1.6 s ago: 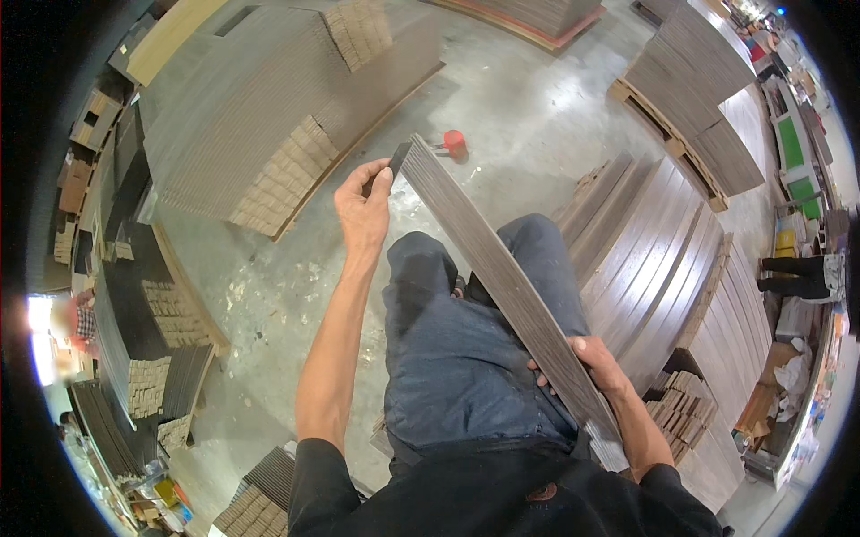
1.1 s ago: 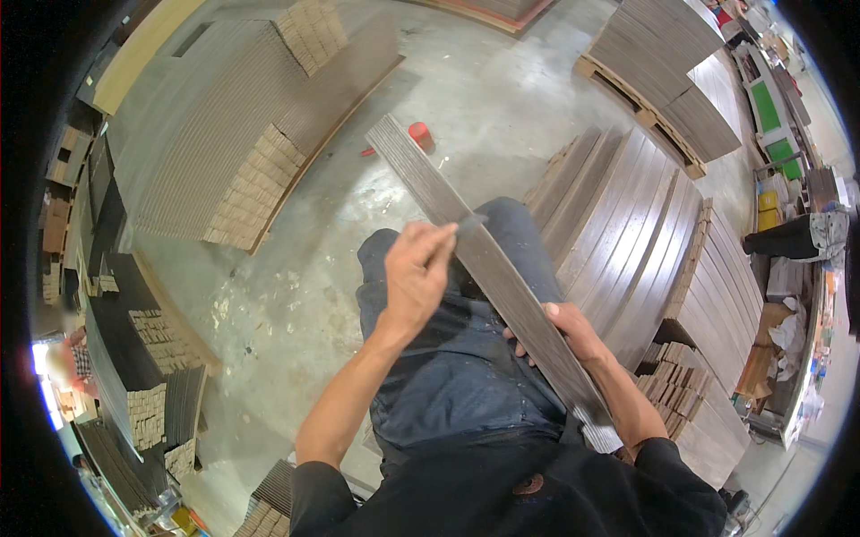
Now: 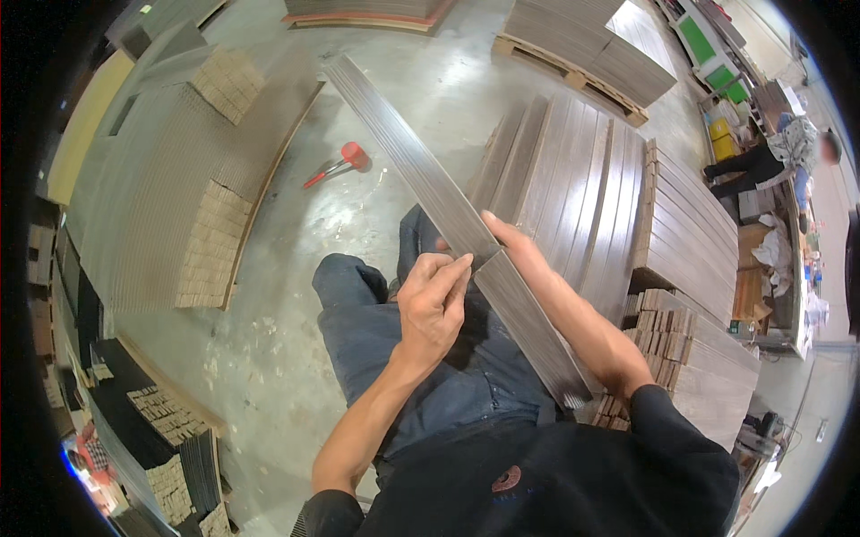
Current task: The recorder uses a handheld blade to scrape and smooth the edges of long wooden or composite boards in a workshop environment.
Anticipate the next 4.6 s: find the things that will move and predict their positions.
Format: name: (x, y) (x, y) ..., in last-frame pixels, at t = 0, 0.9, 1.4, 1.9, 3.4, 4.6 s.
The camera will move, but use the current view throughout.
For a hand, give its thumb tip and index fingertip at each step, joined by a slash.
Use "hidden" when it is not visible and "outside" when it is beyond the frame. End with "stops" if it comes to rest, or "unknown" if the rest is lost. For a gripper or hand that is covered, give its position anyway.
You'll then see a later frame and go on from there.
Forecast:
dark metal scraping blade: (485, 256) (535, 327) (492, 329) (386, 315) (379, 318) (334, 264)
long gray wood-grain board: (457, 224) (498, 165) (498, 150) (502, 159) (483, 243) (655, 253)
left hand: (466, 272)/(470, 256) (515, 333)/(527, 320) (476, 326)/(477, 318) (382, 315)/(386, 314) (372, 319)/(370, 312) (325, 262)/(333, 254)
right hand: (487, 209)/(449, 227) (511, 119)/(469, 120) (511, 123)/(475, 122) (512, 140)/(493, 131) (550, 194)/(555, 197) (655, 267)/(642, 231)

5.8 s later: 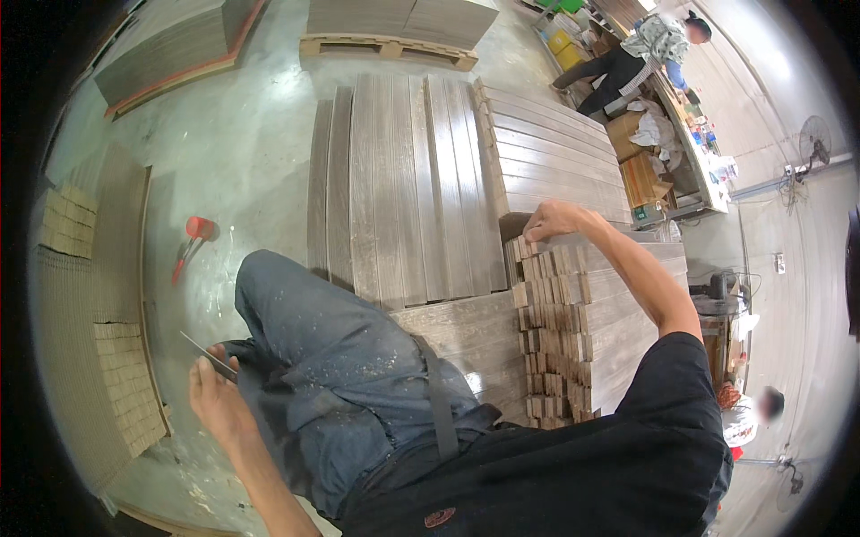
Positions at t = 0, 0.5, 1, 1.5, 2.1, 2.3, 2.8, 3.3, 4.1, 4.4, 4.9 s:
dark metal scraping blade: (211, 358) (214, 362) (232, 366) (233, 361) (234, 356) (233, 364) (234, 355) (231, 367) (194, 338) (181, 348) (160, 362)
long gray wood-grain board: (442, 179) (442, 179) (442, 179) (442, 179) (427, 154) (419, 155) (364, 145) (204, 228) (160, 352) (143, 354) (130, 348)
left hand: (201, 360)/(205, 349) (203, 361)/(211, 355) (221, 366)/(229, 361) (224, 361)/(230, 358) (227, 359)/(231, 357) (224, 364)/(229, 363) (227, 358)/(233, 356) (223, 368)/(229, 364) (186, 344)/(188, 339) (174, 354)/(177, 347) (160, 368)/(160, 361)
right hand: (529, 237)/(528, 233) (515, 233)/(509, 215) (443, 270)/(455, 231) (460, 295)/(444, 243) (427, 211)/(452, 186) (425, 214)/(447, 191) (401, 214)/(420, 189) (311, 205)/(277, 214) (368, 344)/(318, 300) (350, 341)/(303, 299) (308, 347)/(273, 294)

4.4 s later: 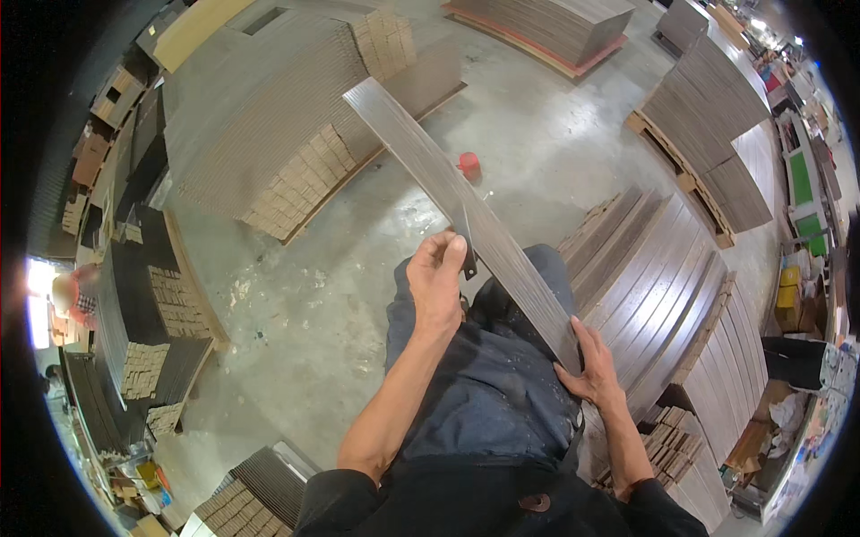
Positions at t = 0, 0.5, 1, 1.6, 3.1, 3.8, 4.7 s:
dark metal scraping blade: (468, 244) (457, 235) (337, 176) (388, 210) (493, 255) (519, 284) (559, 357)
long gray wood-grain board: (473, 222) (487, 213) (481, 288) (477, 291) (515, 301) (523, 299) (547, 297)
left hand: (461, 241)/(460, 238) (454, 239)/(454, 235) (326, 182)/(330, 179) (382, 223)/(381, 213) (479, 258)/(478, 253) (500, 295)/(500, 286) (540, 363)/(546, 353)
right hand: (558, 367)/(573, 316) (539, 343)/(562, 293) (541, 358)/(554, 313) (536, 357)/(549, 314) (565, 341)/(513, 338) (564, 327)/(515, 348) (563, 284)/(522, 283)

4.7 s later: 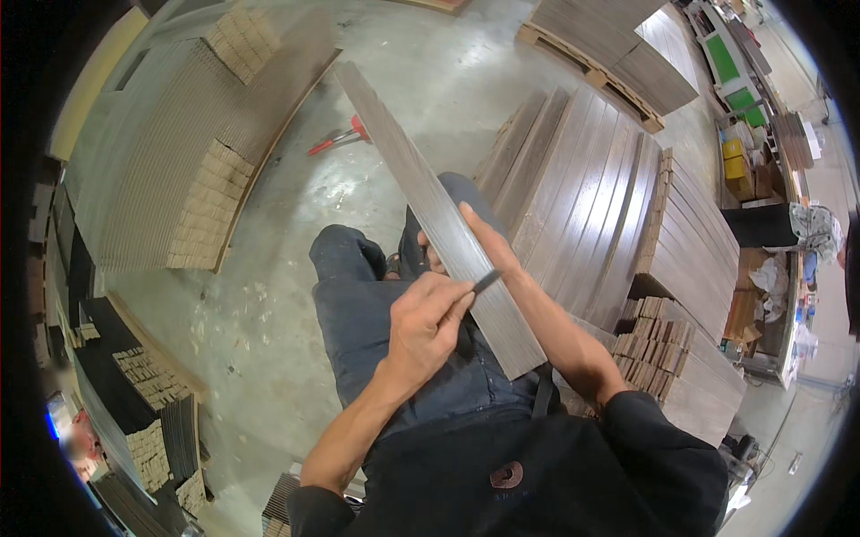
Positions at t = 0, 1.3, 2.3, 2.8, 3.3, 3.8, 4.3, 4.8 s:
dark metal scraping blade: (484, 283) (451, 245) (232, 180) (345, 215) (377, 226) (350, 202) (241, 137) (390, 209)
long gray wood-grain board: (441, 222) (409, 212) (374, 239) (379, 239) (384, 231) (388, 239) (385, 241) (414, 244)
left hand: (465, 296)/(467, 283) (437, 252)/(438, 250) (240, 190)/(238, 179) (340, 234)/(335, 220) (367, 247)/(364, 231) (344, 223)/(344, 212) (240, 155)/(239, 148) (377, 226)/(377, 214)
right hand: (467, 203)/(423, 217) (450, 281)/(442, 230) (453, 316)/(442, 261) (444, 305)/(433, 254) (440, 293)/(430, 245) (441, 296)/(431, 247) (448, 301)/(440, 254) (458, 253)/(422, 237)

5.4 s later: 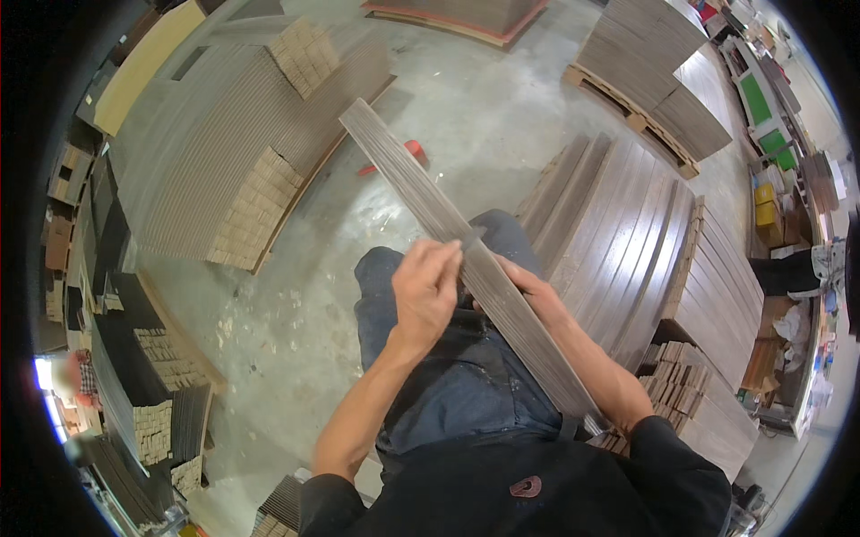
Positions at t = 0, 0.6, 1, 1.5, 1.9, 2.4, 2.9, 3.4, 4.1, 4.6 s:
dark metal scraping blade: (469, 239) (547, 320) (558, 327) (562, 385) (512, 327) (493, 310) (474, 294) (445, 295) (437, 273) (444, 263)
long gray wood-grain board: (477, 264) (494, 234) (496, 210) (526, 182) (559, 177) (555, 205) (552, 253) (561, 244) (705, 307) (713, 370)
left hand: (459, 257)/(457, 244) (526, 333)/(536, 318) (535, 340)/(551, 326) (538, 391)/(557, 383) (498, 327)/(498, 328) (461, 330)/(468, 317) (463, 297)/(467, 296) (439, 295)/(438, 294) (435, 266)/(439, 265) (440, 253)/(443, 258)
right hand: (505, 263)/(472, 260) (512, 201)/(475, 192) (507, 166)/(474, 155) (540, 126)/(496, 108) (572, 142)/(551, 128) (581, 175)/(568, 169) (582, 244)/(578, 237) (524, 285)/(496, 251) (688, 318)/(692, 275) (701, 373)/(704, 347)

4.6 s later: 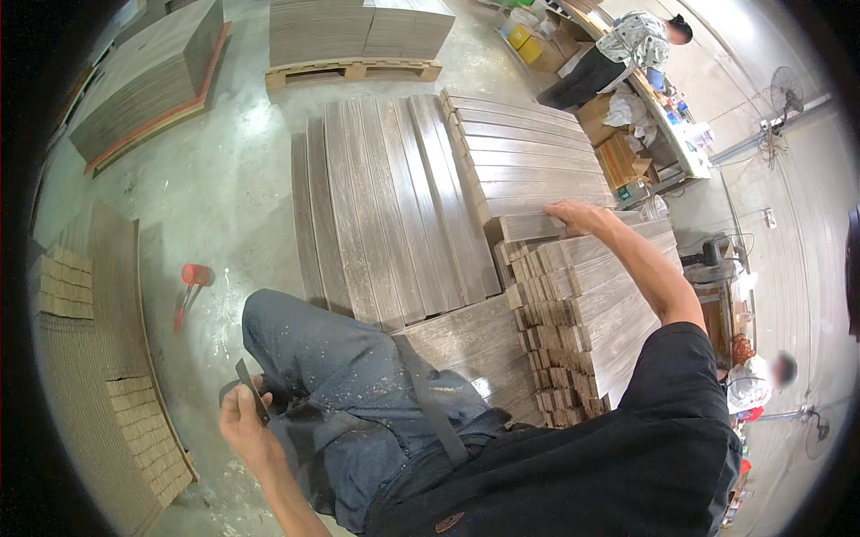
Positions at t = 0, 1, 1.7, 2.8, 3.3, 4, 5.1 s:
dark metal scraping blade: (251, 389) (253, 390) (257, 397) (257, 393) (263, 388) (176, 415) (100, 385)
long gray wood-grain board: (439, 188) (439, 188) (439, 188) (439, 190) (433, 180) (230, 326) (207, 442)
left hand: (241, 387)/(248, 385) (244, 388)/(251, 388) (246, 395)/(256, 393) (249, 393)/(254, 389) (259, 387)/(258, 382) (176, 422)/(175, 413) (105, 399)/(101, 391)
right hand: (562, 235)/(545, 213) (468, 222)/(460, 203) (457, 255)/(485, 238) (445, 241)/(465, 225) (442, 231)/(444, 218) (325, 298)/(313, 332) (345, 397)/(345, 411)

